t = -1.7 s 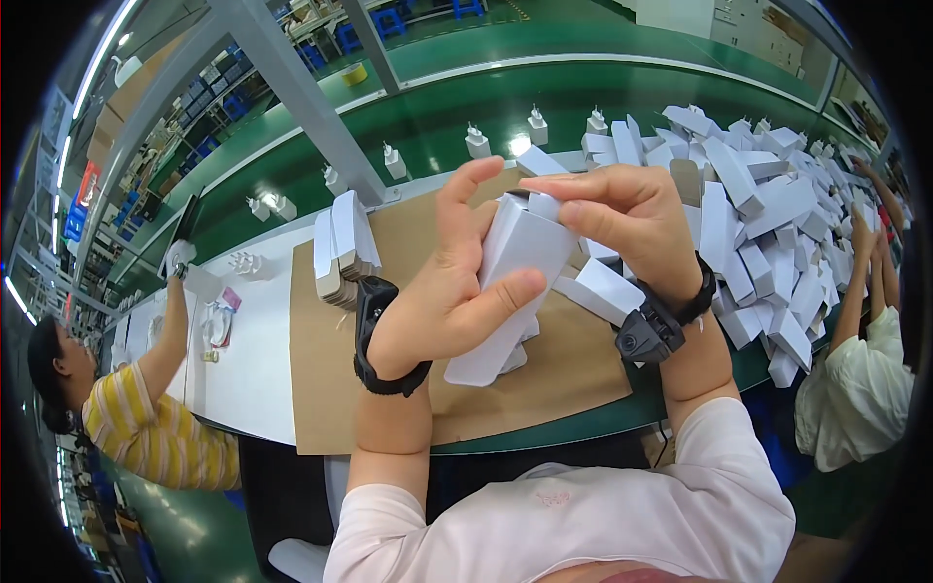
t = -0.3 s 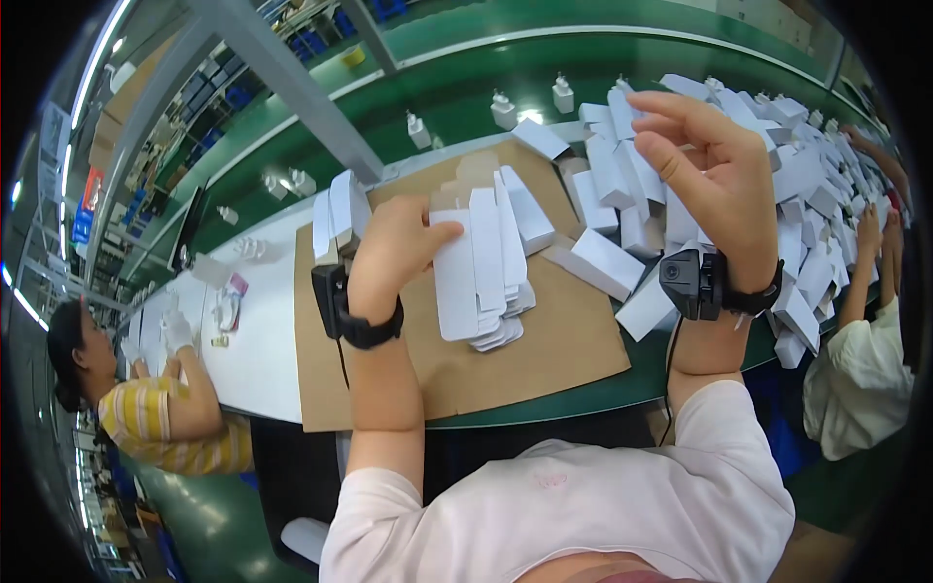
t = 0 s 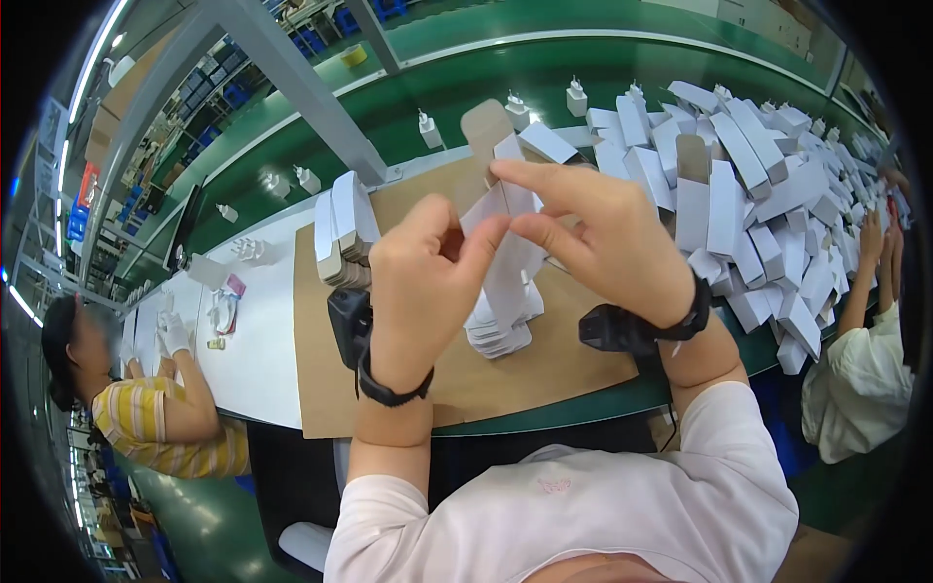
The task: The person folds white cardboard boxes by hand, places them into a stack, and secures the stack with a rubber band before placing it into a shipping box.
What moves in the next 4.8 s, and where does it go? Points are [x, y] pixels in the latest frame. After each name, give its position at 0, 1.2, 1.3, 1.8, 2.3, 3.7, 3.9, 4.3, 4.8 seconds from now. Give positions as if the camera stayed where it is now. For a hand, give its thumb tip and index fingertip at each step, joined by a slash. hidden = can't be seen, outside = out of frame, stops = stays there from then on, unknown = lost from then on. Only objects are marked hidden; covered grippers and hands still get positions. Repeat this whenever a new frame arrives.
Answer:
white cardboard box: [503, 233] [757, 280] [768, 299] [589, 250] [499, 272] [815, 145] stops
white cardboard box: hidden hidden hidden hidden hidden [476, 231] [512, 242] [506, 231] [514, 217]
left hand: [494, 225]/[453, 247] [516, 227]/[436, 146] [497, 229]/[444, 155] [517, 233]/[477, 156] [528, 268]/[481, 161] [462, 244]/[460, 237] [485, 233]/[496, 215] [485, 231]/[487, 214] [506, 249]/[491, 198]
right hand: [527, 233]/[507, 173] [527, 213]/[527, 176] [541, 200]/[525, 189] [550, 198]/[534, 163] [551, 198]/[515, 173] [626, 159]/[617, 112] [495, 241]/[487, 166] [497, 246]/[488, 180] [517, 269]/[532, 193]

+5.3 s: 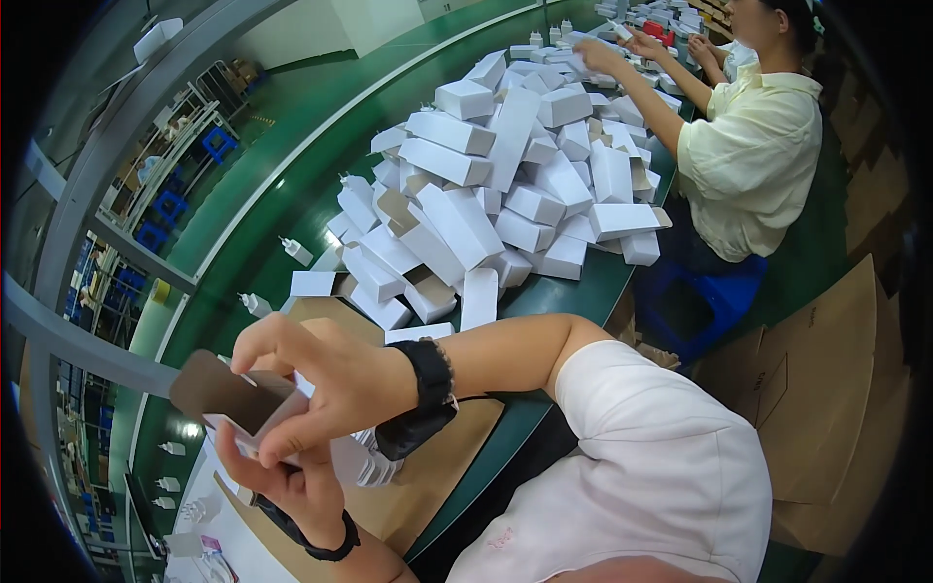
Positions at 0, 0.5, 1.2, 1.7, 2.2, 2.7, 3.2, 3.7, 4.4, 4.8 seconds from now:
white cardboard box: [277, 420] [312, 438] [310, 425] [455, 59] [503, 66] stops
white cardboard box: hidden hidden hidden [326, 428] [266, 425] [291, 421] [275, 414] [291, 440] [313, 435] [304, 441]
left hand: [308, 430]/[209, 419] [289, 432]/[230, 389] [293, 436]/[232, 384] [318, 422]/[303, 445] [267, 415]/[257, 404] [277, 421]/[271, 413] [294, 417]/[205, 414] [266, 431]/[206, 405] [311, 441]/[284, 395] [298, 442]/[227, 399]
right hand: [271, 458]/[252, 382] [267, 415]/[241, 388] [273, 410]/[241, 391] [472, 67]/[482, 29] [321, 207]/[306, 182] [273, 437]/[254, 384] [276, 448]/[246, 367] [253, 428]/[252, 394] [276, 392]/[254, 390] [274, 403]/[253, 395]

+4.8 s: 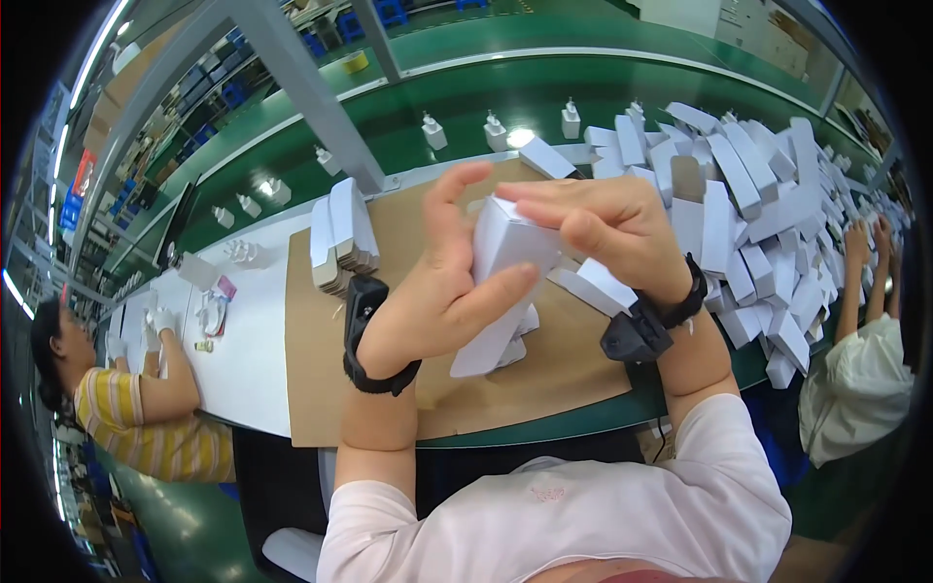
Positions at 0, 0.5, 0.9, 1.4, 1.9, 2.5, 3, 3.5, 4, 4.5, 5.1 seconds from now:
white cardboard box: [503, 280] [795, 109] [808, 170] stops
white cardboard box: hidden [469, 296] [460, 290] [450, 288] [451, 283] [443, 285] [573, 196] [565, 199] [570, 209] [552, 267] [540, 277]
left hand: [499, 276]/[464, 180] [461, 257]/[425, 233] [453, 266]/[429, 277] [448, 268]/[429, 267] [452, 270]/[426, 262] [433, 274]/[418, 272] [520, 211]/[498, 218] [543, 240]/[519, 177] [538, 231]/[481, 146] [531, 234]/[482, 165] [554, 267]/[482, 146]
right hand: [549, 226]/[517, 200] [797, 142]/[823, 122] [819, 157]/[831, 142] [790, 135]/[789, 113] [794, 134]/[791, 118] [788, 133]/[785, 117] [583, 216]/[577, 148] [545, 253]/[568, 196] [544, 241]/[580, 160] [560, 207]/[549, 209] [550, 218]/[525, 192]

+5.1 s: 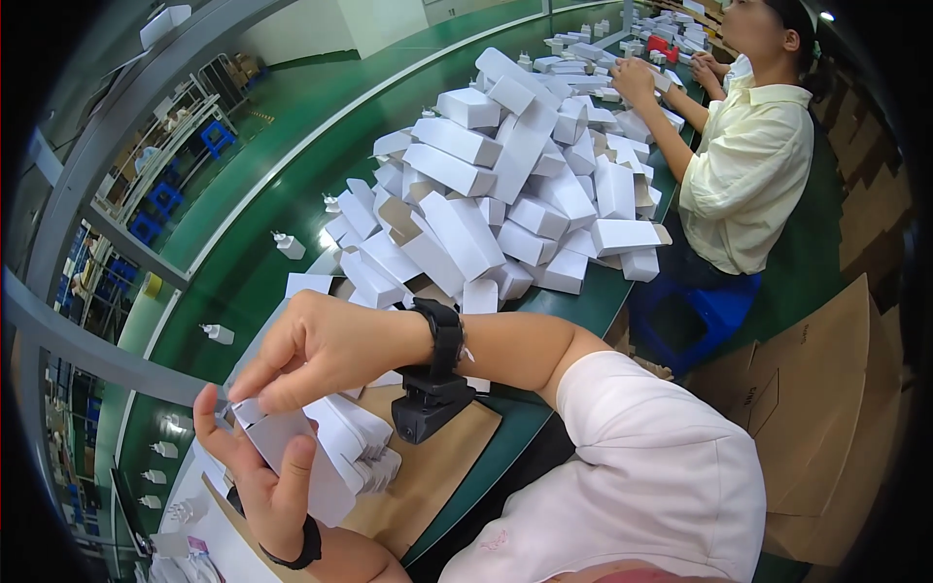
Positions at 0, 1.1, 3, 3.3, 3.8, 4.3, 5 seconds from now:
white cardboard box: [292, 455] [463, 100] hidden hidden hidden hidden hidden
white cardboard box: hidden [323, 449] [287, 454] [293, 421] [300, 392] [301, 362] [300, 387]
left hand: [298, 437]/[205, 381] [299, 428]/[300, 450] [262, 438]/[262, 448] [254, 401]/[254, 430] [327, 412]/[272, 402] [342, 393]/[219, 358] [318, 422]/[206, 384]
right hand: [270, 404]/[247, 396] [473, 104]/[482, 73] [320, 265]/[317, 232] [295, 392]/[250, 344] [290, 426]/[257, 364] [269, 417]/[240, 346] [261, 417]/[249, 371]

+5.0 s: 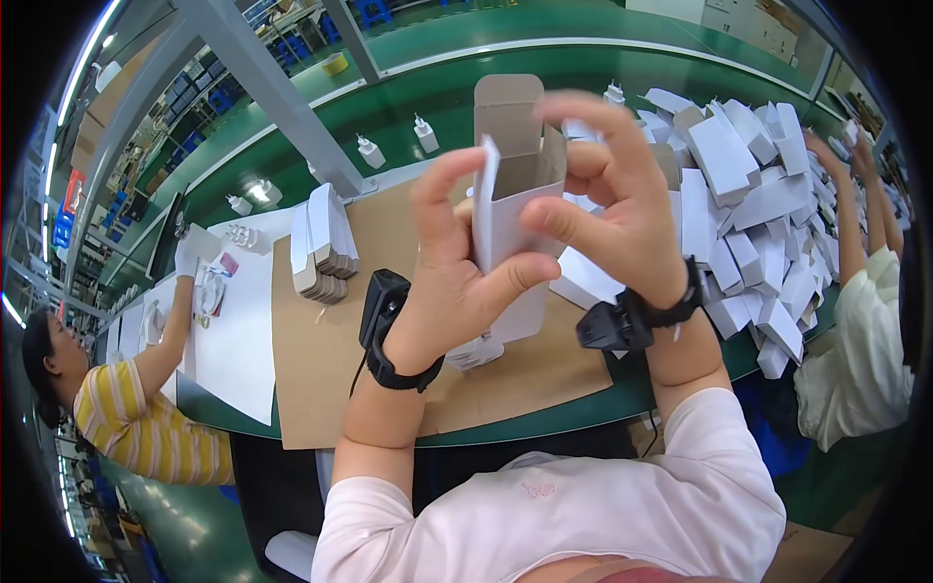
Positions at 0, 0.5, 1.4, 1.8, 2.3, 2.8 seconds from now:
white cardboard box: [518, 226] [502, 254] [642, 88] [785, 137] stops
flat white box blank: hidden hidden [458, 298] [446, 294] [480, 266] [456, 292]
left hand: [561, 270]/[475, 146] [514, 221]/[447, 140] [480, 252]/[432, 202] [454, 282]/[413, 263] [492, 284]/[450, 243] [463, 286]/[414, 222]
right hand: [522, 222]/[527, 173] [561, 173]/[520, 175] [712, 114]/[723, 72] [840, 155]/[849, 151] [713, 144]/[724, 130] [723, 142]/[734, 131]

